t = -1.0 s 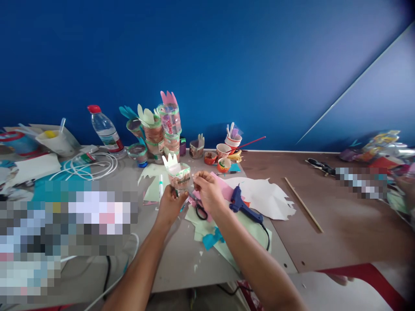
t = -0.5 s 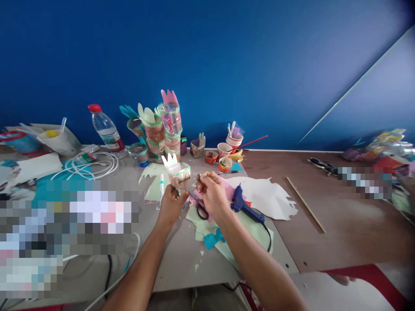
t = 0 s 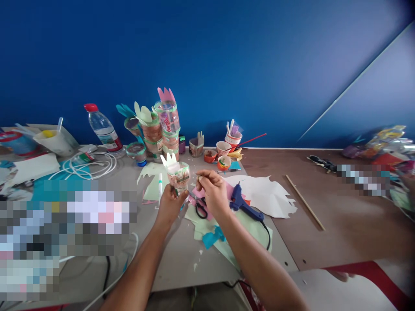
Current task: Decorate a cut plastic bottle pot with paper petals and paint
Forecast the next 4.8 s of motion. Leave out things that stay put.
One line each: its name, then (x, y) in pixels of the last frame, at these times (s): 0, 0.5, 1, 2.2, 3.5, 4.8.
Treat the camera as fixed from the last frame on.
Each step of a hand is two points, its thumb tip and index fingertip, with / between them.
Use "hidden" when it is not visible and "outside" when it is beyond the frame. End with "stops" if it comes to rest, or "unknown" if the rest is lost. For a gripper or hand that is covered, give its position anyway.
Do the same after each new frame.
cut plastic bottle pot with white paper petals: (178, 177) (183, 179) (185, 179) (186, 180) (170, 173) (171, 172)
left hand: (187, 191)/(179, 188) (189, 193)/(183, 189) (191, 193)/(185, 189) (192, 196)/(186, 194) (179, 187)/(173, 191) (180, 186)/(175, 190)
right hand: (200, 178)/(198, 175) (200, 179)/(197, 176) (197, 178)/(197, 176) (196, 177)/(200, 176) (199, 187)/(193, 188) (193, 207)/(189, 209)

